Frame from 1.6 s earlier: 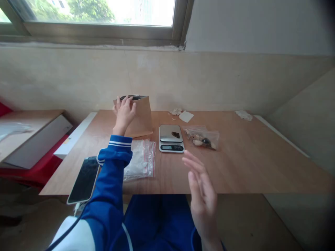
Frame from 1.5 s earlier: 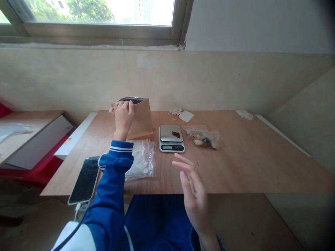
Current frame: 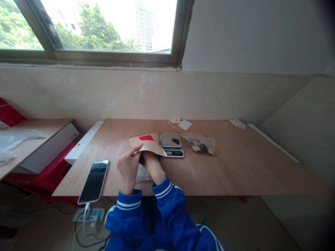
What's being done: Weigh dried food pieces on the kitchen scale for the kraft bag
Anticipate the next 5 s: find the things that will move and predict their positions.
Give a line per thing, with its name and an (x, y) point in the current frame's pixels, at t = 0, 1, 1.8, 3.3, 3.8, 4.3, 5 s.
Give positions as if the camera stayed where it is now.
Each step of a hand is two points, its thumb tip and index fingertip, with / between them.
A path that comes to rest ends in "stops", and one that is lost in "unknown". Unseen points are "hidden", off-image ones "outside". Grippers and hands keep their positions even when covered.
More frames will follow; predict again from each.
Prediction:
tan dried peel pieces: hidden hidden hidden hidden hidden (153, 154) (181, 144)
left hand: (137, 151)/(139, 145) (134, 147)/(134, 142) (133, 149)/(134, 144) (138, 152)/(137, 147) (140, 151)/(139, 145) (139, 143)/(138, 140) (137, 142)/(135, 139)
right hand: (139, 153)/(137, 146) (169, 139)/(170, 137) (169, 146)/(168, 140) (137, 154)/(134, 145) (141, 155)/(138, 146) (154, 157)/(151, 153) (179, 143)/(181, 143)

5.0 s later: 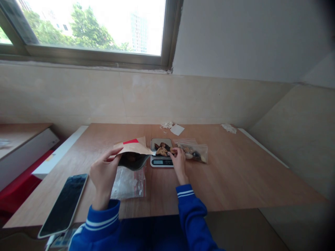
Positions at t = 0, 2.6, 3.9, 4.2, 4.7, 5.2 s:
kraft paper pouch with red label: (133, 153) (131, 154) (120, 147) (120, 146) (118, 143) (120, 141)
left hand: (120, 152)/(119, 149) (119, 161)/(119, 155) (107, 134)/(109, 129) (105, 134)/(106, 131) (108, 143)/(98, 140) unknown
right hand: (170, 151)/(172, 150) (128, 171)/(125, 166) (161, 149)/(159, 149) (163, 147)/(159, 149) (180, 160)/(175, 160) (183, 166)/(179, 165)

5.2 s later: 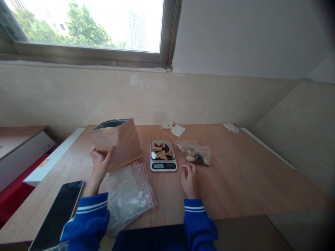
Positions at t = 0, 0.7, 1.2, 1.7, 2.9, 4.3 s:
dark dried peel piece: (166, 149) (166, 149) (166, 149) (168, 145) (187, 178) (168, 150)
right hand: (185, 169)/(180, 169) (184, 169)/(180, 168) (171, 148)/(168, 146) (168, 147)/(168, 143) (192, 182)/(189, 178) (196, 173)/(189, 167)

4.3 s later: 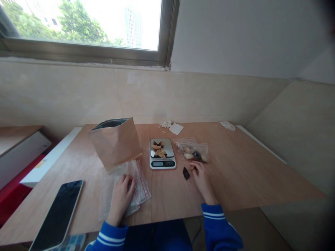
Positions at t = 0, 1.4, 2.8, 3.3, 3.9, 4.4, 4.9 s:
kraft paper pouch with red label: (116, 143) (116, 143) (127, 161) stops
left hand: (134, 179)/(135, 183) (134, 179)/(135, 182) (110, 166)/(108, 163) (113, 169)/(113, 163) (115, 170)/(114, 163) (116, 170)/(115, 163) (118, 169)/(116, 163)
right hand: (194, 170)/(188, 165) (172, 148)/(171, 144) (124, 195)/(118, 182) (128, 172)/(121, 169) (119, 164)/(115, 163) (120, 164)/(115, 161) (121, 166)/(120, 159)

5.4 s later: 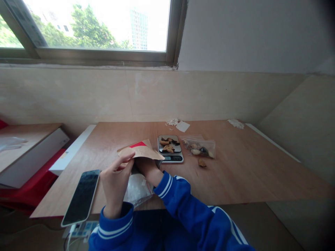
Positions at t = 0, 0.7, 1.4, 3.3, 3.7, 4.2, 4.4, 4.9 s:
left hand: (133, 158)/(132, 153) (133, 158)/(132, 153) (131, 150)/(131, 147) (133, 155)/(131, 151) (134, 155)/(132, 151) (136, 157)/(134, 152) (136, 157)/(134, 152) (133, 155)/(131, 151)
right hand: (134, 158)/(131, 153) (134, 158)/(131, 154) (156, 146)/(151, 142) (133, 149)/(128, 152) (139, 160)/(132, 158) (141, 166)/(134, 165) (141, 163)/(132, 165) (146, 162)/(135, 158)

